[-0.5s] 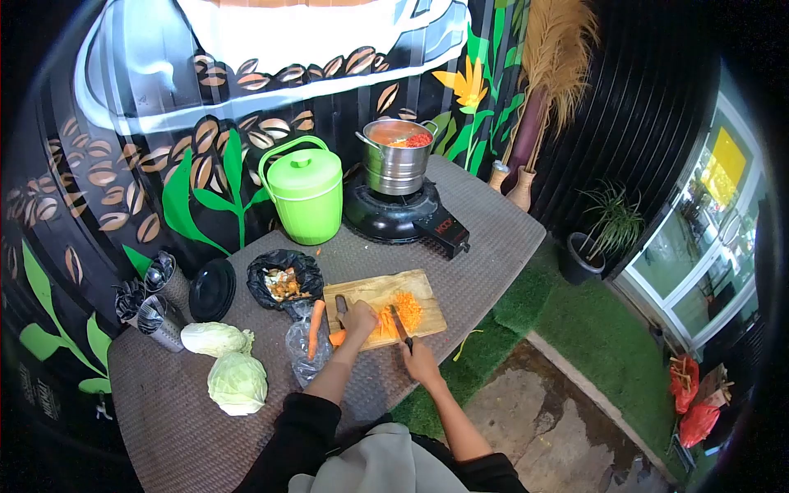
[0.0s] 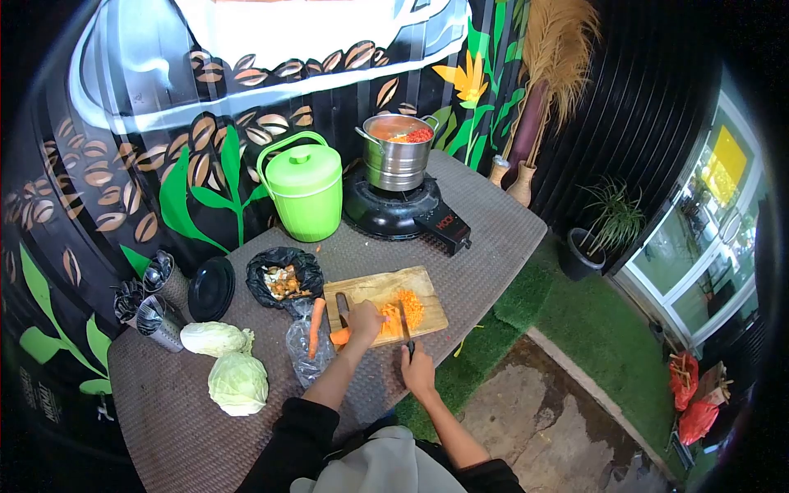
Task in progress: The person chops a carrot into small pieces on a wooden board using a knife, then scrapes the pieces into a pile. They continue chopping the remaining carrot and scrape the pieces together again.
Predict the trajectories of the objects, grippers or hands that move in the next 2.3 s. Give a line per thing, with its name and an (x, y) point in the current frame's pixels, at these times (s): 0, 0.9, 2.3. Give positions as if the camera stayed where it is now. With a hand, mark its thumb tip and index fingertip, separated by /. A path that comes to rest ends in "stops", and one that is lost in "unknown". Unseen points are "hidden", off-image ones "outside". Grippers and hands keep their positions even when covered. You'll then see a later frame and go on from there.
left hand: (387, 319)/(378, 315) (377, 316)/(370, 309) (369, 307)/(369, 306)

